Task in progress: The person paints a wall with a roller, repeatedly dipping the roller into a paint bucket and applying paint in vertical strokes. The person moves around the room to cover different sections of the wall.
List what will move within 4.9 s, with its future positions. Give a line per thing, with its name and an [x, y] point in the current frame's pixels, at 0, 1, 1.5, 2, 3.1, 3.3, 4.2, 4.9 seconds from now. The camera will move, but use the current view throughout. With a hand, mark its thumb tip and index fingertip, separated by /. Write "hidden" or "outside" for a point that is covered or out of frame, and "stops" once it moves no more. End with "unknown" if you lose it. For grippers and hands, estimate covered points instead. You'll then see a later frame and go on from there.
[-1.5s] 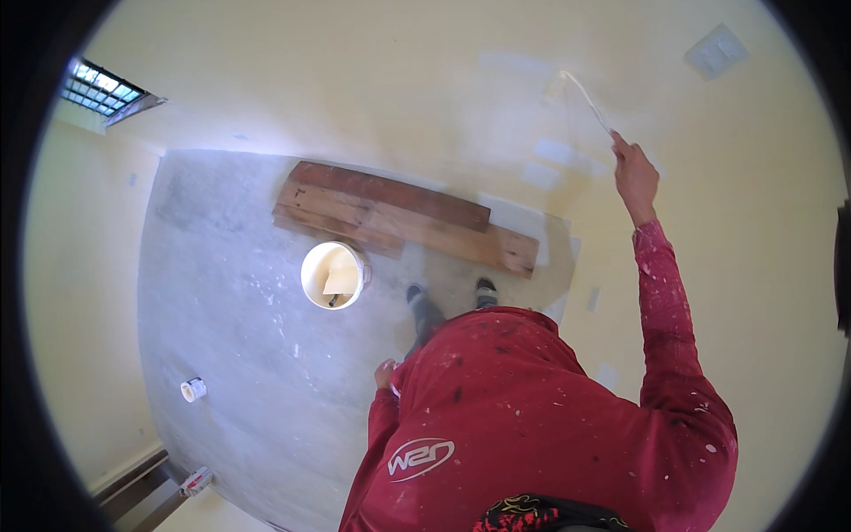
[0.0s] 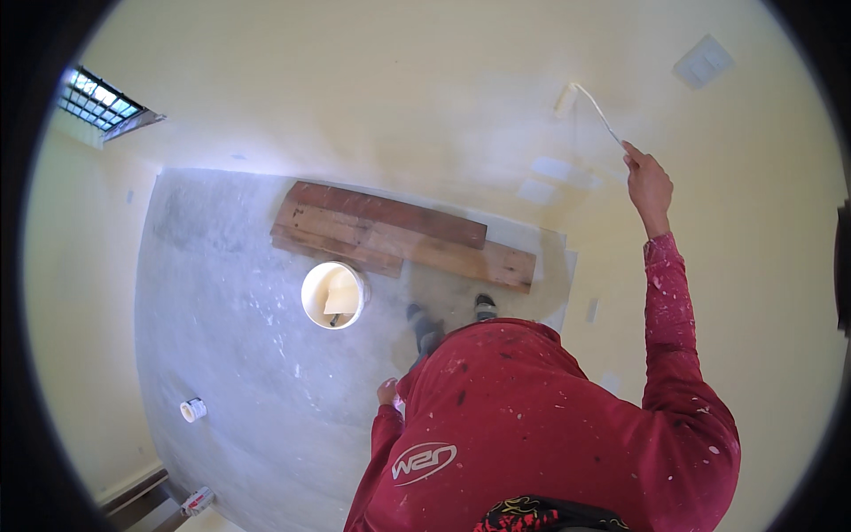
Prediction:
small paint roller: [566, 98] [546, 107] [521, 113] [498, 124] [549, 131] [555, 121] [589, 164] [607, 174]
left hand: [398, 379]/[399, 381] [400, 380]/[398, 374] [375, 388]/[372, 383] [377, 391]/[374, 386] [382, 387]/[378, 380] [381, 383]/[377, 378] [402, 377]/[398, 373] [412, 376]/[408, 371]
right hand: [628, 158]/[624, 144] [568, 190]/[569, 176] [518, 183]/[521, 173] [493, 189]/[495, 181] [546, 197]/[546, 188] [552, 192]/[554, 183] [590, 221]/[588, 214] [603, 228]/[603, 221]

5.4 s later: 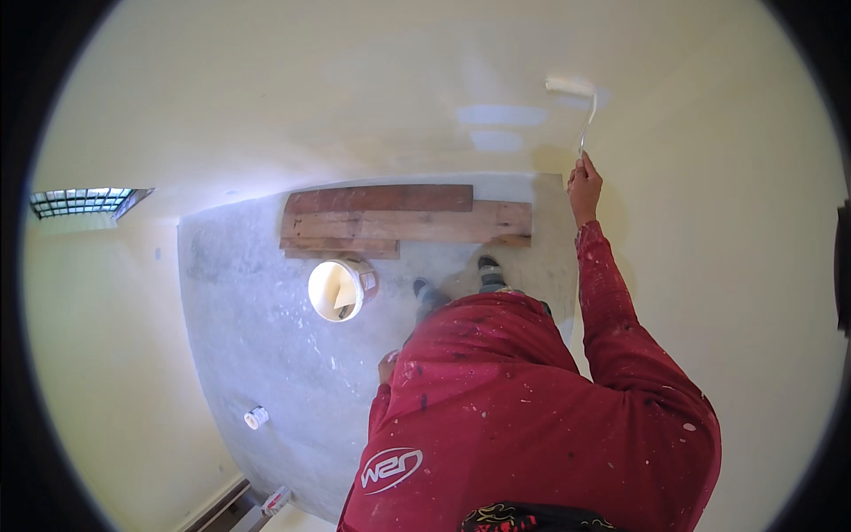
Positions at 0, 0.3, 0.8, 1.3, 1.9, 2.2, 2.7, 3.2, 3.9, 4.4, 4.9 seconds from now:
small paint roller: [573, 88] [568, 102] [569, 103] [588, 86] [594, 114] [603, 87] [605, 101] [608, 90] [599, 113] [604, 114] [597, 108]
right hand: [577, 160]/[577, 149] [580, 168]/[580, 159] [583, 167]/[584, 158] [608, 157]/[608, 145] [616, 163]/[615, 156] [630, 152]/[628, 142] [631, 157]/[629, 148] [638, 154]/[635, 144] [629, 161]/[625, 151] [635, 164]/[630, 155] [627, 161]/[622, 153]

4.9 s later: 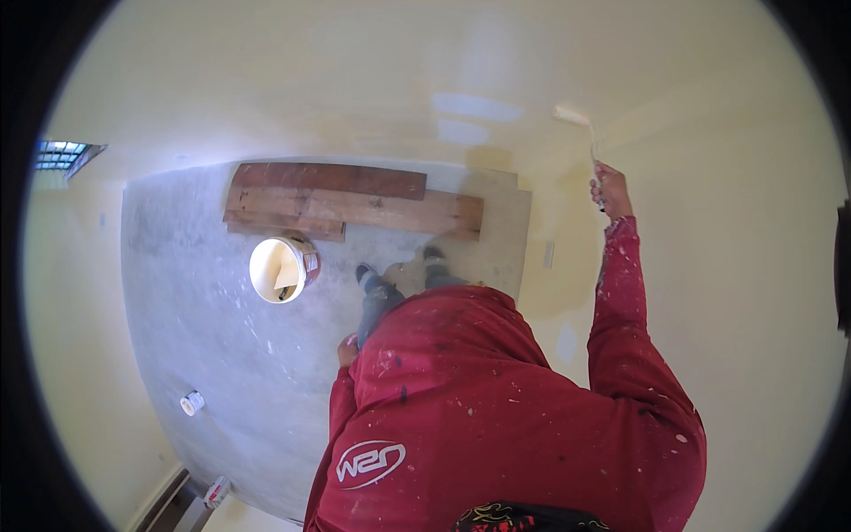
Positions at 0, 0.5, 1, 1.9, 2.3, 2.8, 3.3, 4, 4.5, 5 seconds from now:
small paint roller: [574, 116] [557, 112] [561, 92] [652, 55] [655, 47] [667, 54] [583, 90] [544, 98] [562, 96] [565, 89]
right hand: [597, 169]/[592, 161] [577, 161]/[574, 152] [587, 155]/[584, 145] [633, 146]/[634, 131] [635, 139]/[637, 123] [640, 142]/[643, 127] [587, 169]/[587, 157] [560, 155]/[558, 148] [582, 158]/[581, 149] [584, 155]/[584, 146]

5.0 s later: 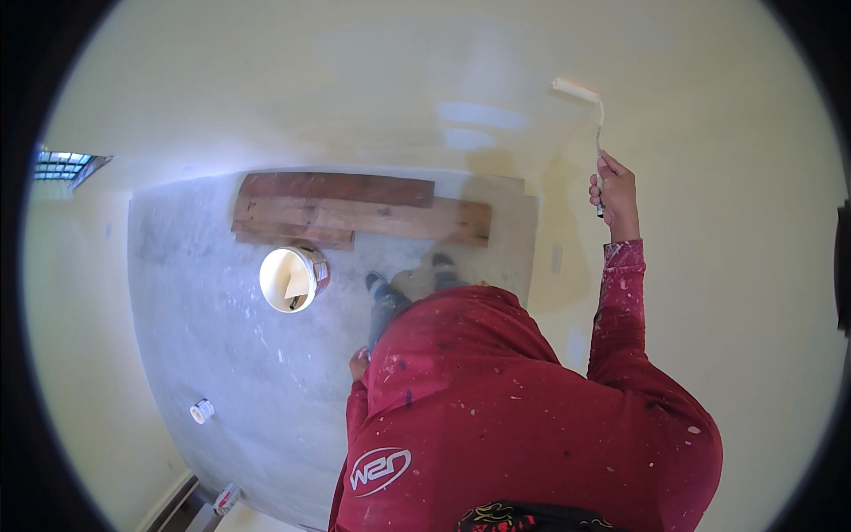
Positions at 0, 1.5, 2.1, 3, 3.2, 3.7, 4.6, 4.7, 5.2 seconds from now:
small paint roller: [578, 92] [563, 49] [491, 57] [476, 86] [408, 128] [425, 221] [305, 266] [285, 277] [289, 290]
left hand: [367, 349]/[368, 343] [371, 356]/[373, 350] [378, 358]/[378, 353] [381, 370]/[384, 365] [377, 380]/[378, 377] [348, 385]/[355, 382] [326, 367]/[330, 366] [336, 371]/[341, 368] [333, 376]/[323, 389]
right hand: [599, 161]/[598, 151] [561, 144]/[563, 130] [502, 143]/[504, 127] [495, 175]/[493, 159] [444, 191]/[439, 187] [452, 251]/[453, 254] [328, 261]/[330, 266] [307, 275]/[309, 279] [304, 301]/[309, 298]

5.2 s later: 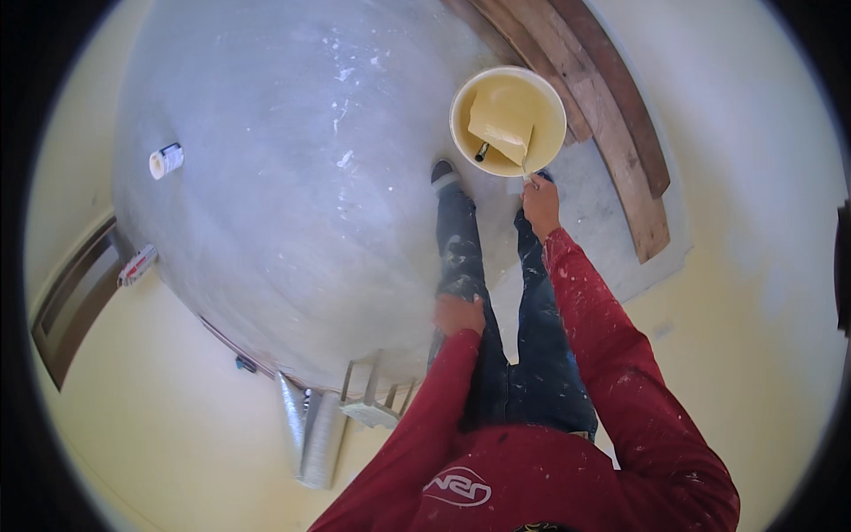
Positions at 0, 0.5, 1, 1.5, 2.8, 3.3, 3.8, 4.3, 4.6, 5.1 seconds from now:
small paint roller: [507, 138] [529, 103] [534, 102] [529, 104] [500, 138] [555, 148] [682, 310] [746, 349] [779, 327] [777, 295]
left hand: [478, 298]/[444, 300] [471, 304]/[444, 304] [470, 301]/[445, 301] [473, 301]/[447, 301] [479, 304]/[451, 306] [484, 297]/[448, 298] [466, 292]/[465, 285] [463, 347]/[460, 337] [524, 338]/[518, 324] [556, 333]/[548, 321]
right hand: [526, 181]/[526, 177] [523, 131]/[521, 135] [523, 127]/[520, 133] [517, 126]/[516, 130] [520, 155]/[519, 157] [585, 216]/[579, 206] [655, 349]/[650, 348] [715, 369]/[716, 360] [753, 350]/[754, 337] [759, 314]/[758, 304]

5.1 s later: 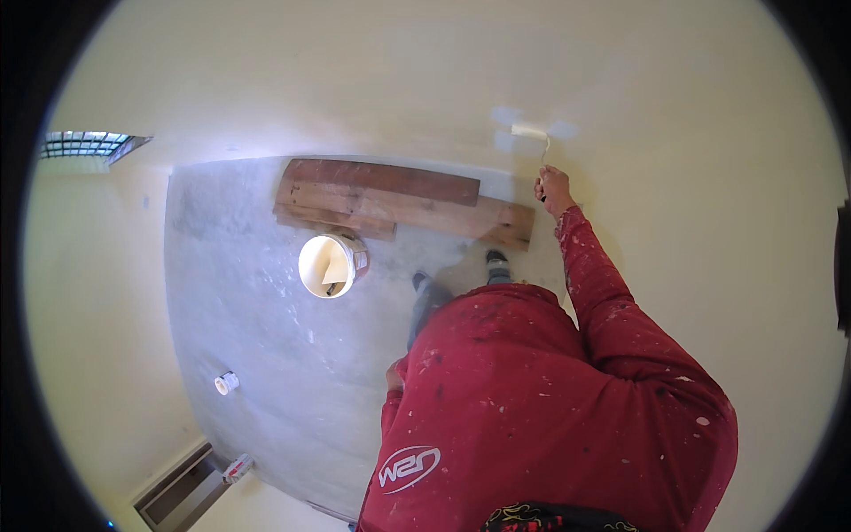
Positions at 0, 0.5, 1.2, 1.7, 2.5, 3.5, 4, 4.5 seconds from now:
small paint roller: [532, 132] [529, 132] [543, 136] [552, 139] [565, 132] [552, 128] [547, 133] [541, 127]
left hand: [407, 357]/[405, 354] [396, 335]/[401, 333] [394, 349]/[398, 349] [407, 353]/[407, 350] [396, 362]/[396, 360] [411, 362]/[410, 360] stops
right hand: [539, 168]/[539, 162] [538, 167]/[539, 163] [556, 174]/[556, 169] [562, 174]/[561, 170] [578, 179]/[579, 173] [568, 175]/[569, 168] [561, 176]/[561, 170] [556, 173]/[555, 168]

